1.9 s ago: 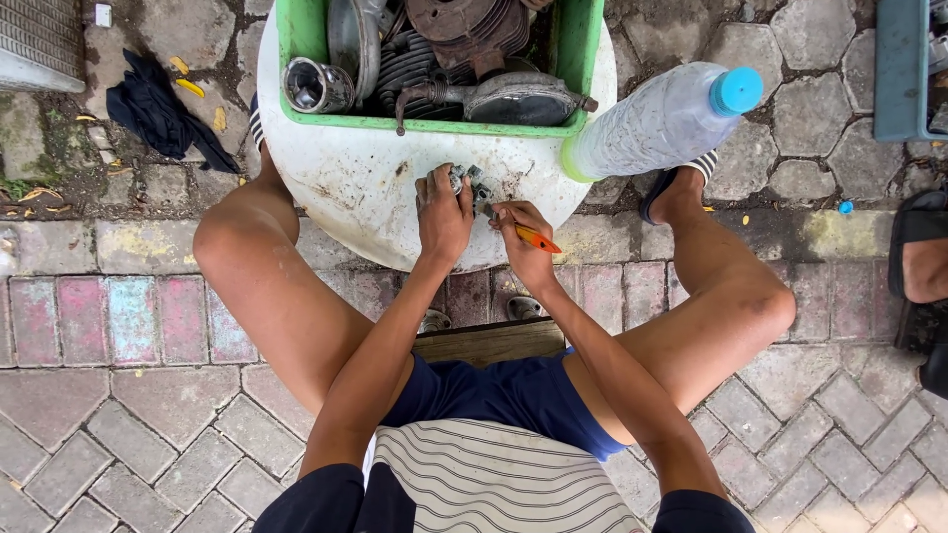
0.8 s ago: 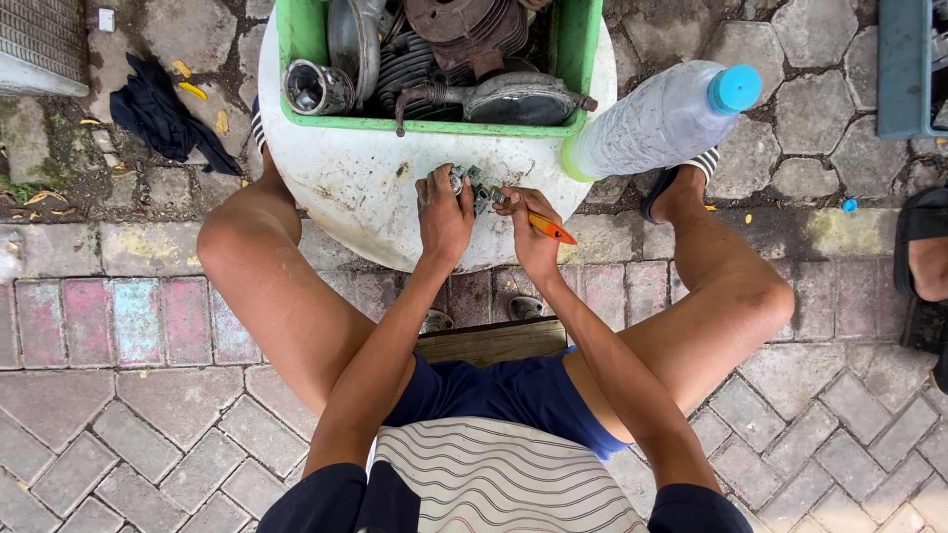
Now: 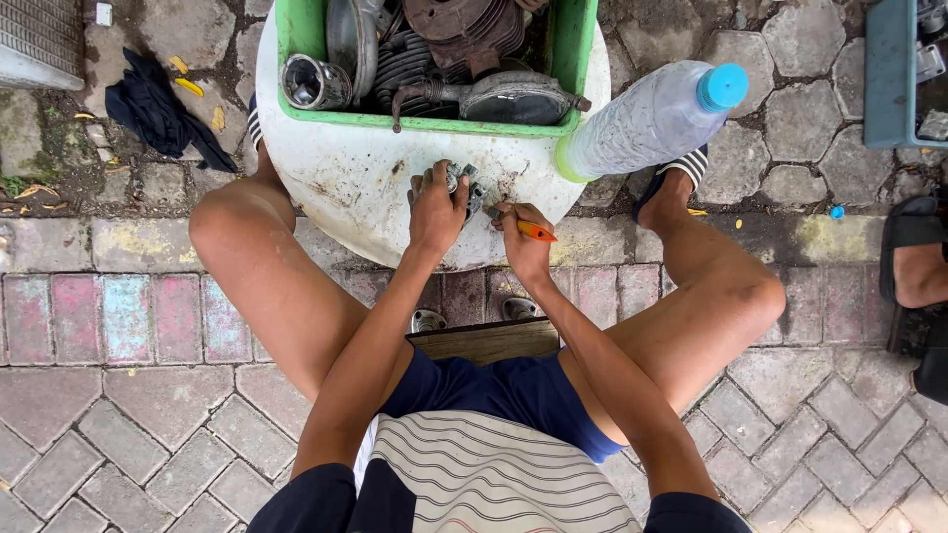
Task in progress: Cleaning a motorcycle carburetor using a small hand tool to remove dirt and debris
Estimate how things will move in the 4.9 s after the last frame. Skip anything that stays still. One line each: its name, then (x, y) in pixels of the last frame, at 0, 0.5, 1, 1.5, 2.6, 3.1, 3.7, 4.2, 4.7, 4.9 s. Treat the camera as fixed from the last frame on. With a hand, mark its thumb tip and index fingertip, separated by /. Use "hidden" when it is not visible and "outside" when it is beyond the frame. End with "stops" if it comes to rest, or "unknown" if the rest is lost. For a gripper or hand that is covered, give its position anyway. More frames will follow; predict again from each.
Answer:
small brush with orange and yellow handle: (521, 225) (521, 236) (523, 235) (539, 218) (501, 258) (497, 253) stops
left hand: (461, 174)/(447, 162) (464, 178)/(444, 164) (479, 237)/(460, 158) (460, 221)/(472, 183) (454, 204)/(455, 174) (458, 215)/(443, 189) stops
right hand: (507, 207)/(495, 205) (498, 211)/(485, 205) (503, 212)/(492, 203) (522, 200)/(510, 189) (492, 252)/(475, 245) (491, 240)/(476, 232) (491, 227)/(473, 217) (487, 225)/(472, 218) (478, 239)/(463, 233) (485, 237)/(474, 230)

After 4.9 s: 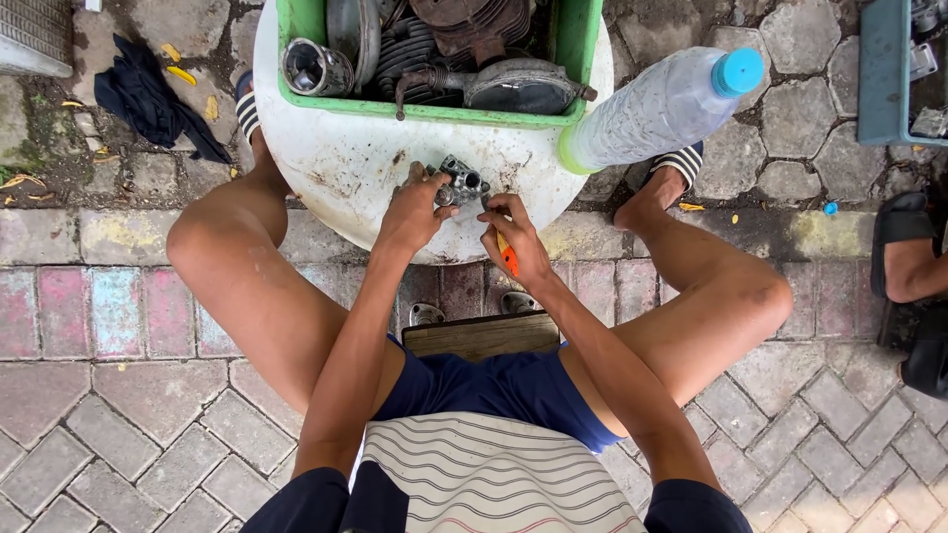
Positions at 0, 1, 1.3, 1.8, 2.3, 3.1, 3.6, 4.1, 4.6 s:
small brush with orange and yellow handle: (501, 238) (517, 215) (517, 213) (522, 203) (516, 196) (488, 191) (492, 183) (488, 174) (486, 162)
left hand: (457, 210)/(449, 182) (462, 206)/(448, 181) (461, 209)/(448, 183) (457, 203)/(450, 177) (439, 173)/(438, 145) (464, 220)/(424, 165) (443, 208)/(431, 169) (436, 197)/(430, 179) (430, 191)/(432, 178)
right hand: (489, 228)/(478, 221) (509, 203)/(493, 199) (510, 200)/(491, 195) (512, 187)/(497, 198) (502, 181)/(489, 201) (471, 185)/(473, 196) (475, 176)/(473, 188) (474, 169)/(482, 193) (477, 160)/(486, 188)

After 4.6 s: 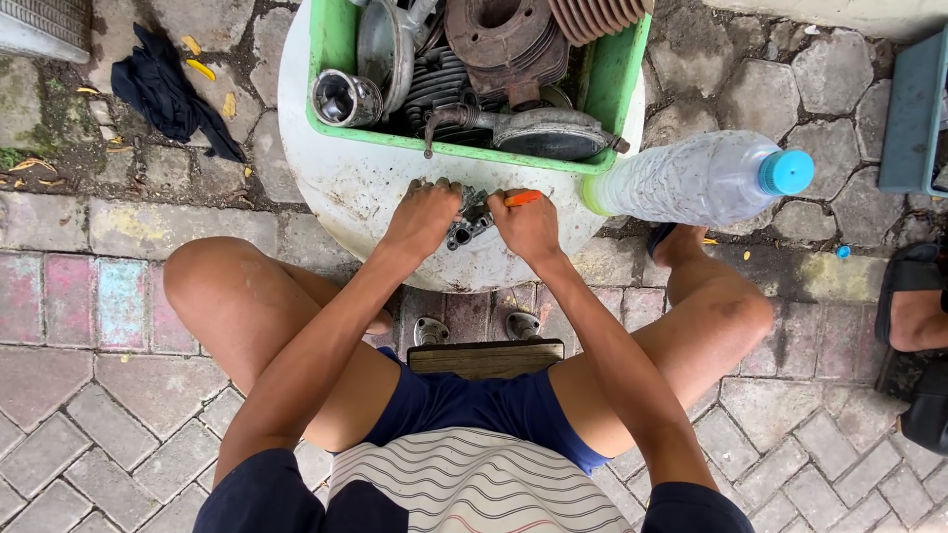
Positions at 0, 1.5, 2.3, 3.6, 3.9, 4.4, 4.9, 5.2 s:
small brush with orange and yellow handle: (510, 201) (507, 216) (537, 210) (542, 202) (524, 207) (522, 200) (504, 217) (522, 207)
left hand: (449, 217)/(452, 204) (456, 222)/(458, 202) (464, 217)/(472, 195) (480, 214)/(480, 195) (471, 225)/(466, 197) (459, 224)/(461, 200) (453, 227)/(463, 206) (452, 221)/(461, 203)
right hand: (501, 198)/(508, 227) (493, 213)/(504, 237) (516, 202)/(510, 232) (528, 195)/(521, 225) (510, 207)/(506, 236) (507, 200)/(510, 231) (493, 216)/(510, 246) (505, 203)/(517, 233)

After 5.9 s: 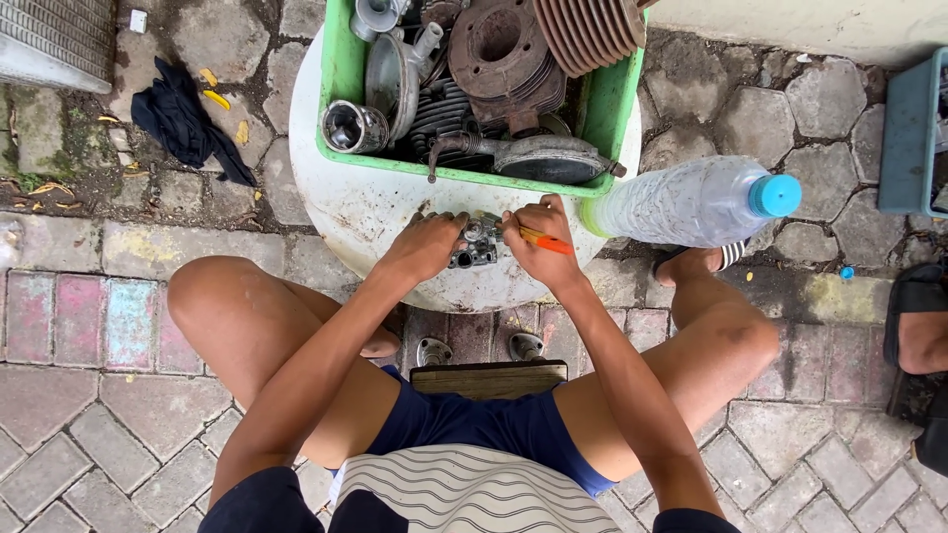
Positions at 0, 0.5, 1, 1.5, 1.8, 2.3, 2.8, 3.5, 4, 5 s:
left hand: (463, 245)/(466, 223) (470, 244)/(466, 219) (467, 250)/(462, 221) (466, 255)/(463, 227) (466, 255)/(464, 228) (471, 251)/(467, 226) (478, 245)/(479, 222) (490, 240)/(485, 224) (487, 237)/(491, 219) (473, 246)/(480, 218)

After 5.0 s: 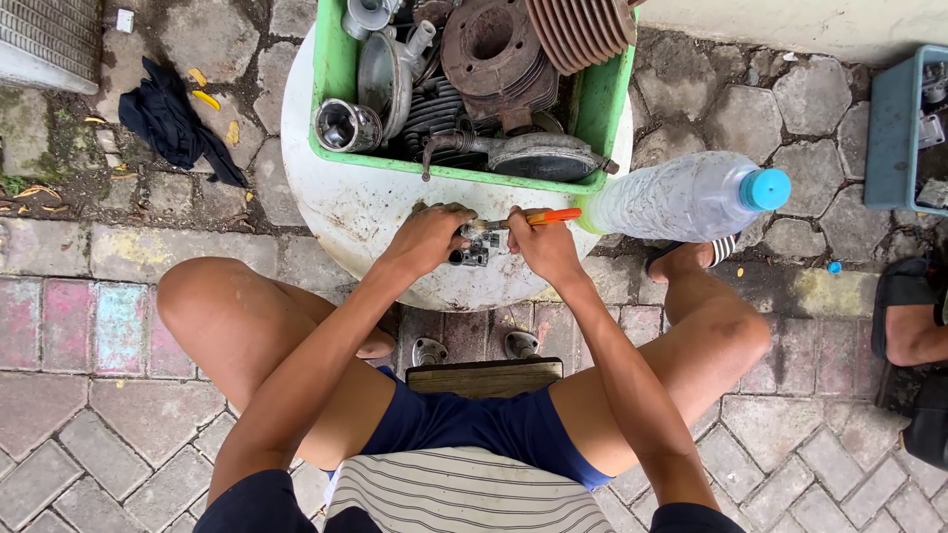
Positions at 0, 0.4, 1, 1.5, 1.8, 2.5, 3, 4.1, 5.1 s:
small brush with orange and yellow handle: (533, 219) (519, 231) (510, 251) (503, 271) (507, 259) (517, 239) (523, 231) (549, 252) (518, 261)
left hand: (469, 246)/(475, 218) (462, 250)/(466, 223) (459, 256)/(456, 227) (461, 254)/(457, 229) (464, 254)/(458, 232) (462, 255)/(459, 228) (461, 256)/(458, 228) (483, 237)/(485, 220) (462, 238)/(466, 211)
right hand: (513, 218)/(509, 248) (502, 217)/(508, 248) (485, 232)/(499, 253) (484, 258)/(491, 265) (479, 243)/(491, 261) (501, 229)/(502, 249) (506, 228)/(502, 254) (527, 230)/(526, 261) (495, 250)/(499, 278)

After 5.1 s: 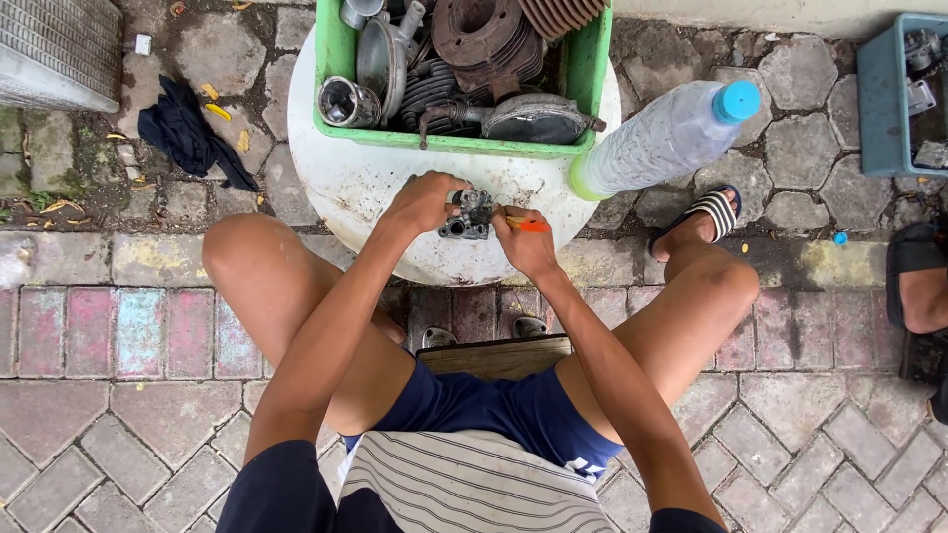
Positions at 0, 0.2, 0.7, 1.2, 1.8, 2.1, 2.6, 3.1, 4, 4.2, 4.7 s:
small brush with orange and yellow handle: (515, 222) (502, 217) (514, 211) (511, 212) (513, 214) (514, 215) (527, 204) (510, 223) (508, 219) (505, 210) (512, 199)
left hand: (461, 212)/(464, 187) (460, 222)/(462, 187) (473, 253)/(466, 191) (470, 254)/(461, 196) (481, 253)/(470, 185) (476, 249)/(467, 188) (482, 239)/(463, 192) (477, 224)/(460, 190) stops
right hand: (492, 212)/(498, 241) (482, 209)/(494, 238) (505, 209)/(493, 213) (501, 204)/(485, 213) (498, 201)/(494, 223) (502, 203)/(492, 223) (524, 185)/(501, 196) (496, 198)/(475, 205) (488, 197)/(490, 221) (495, 186)/(482, 205) (505, 177)/(485, 187)

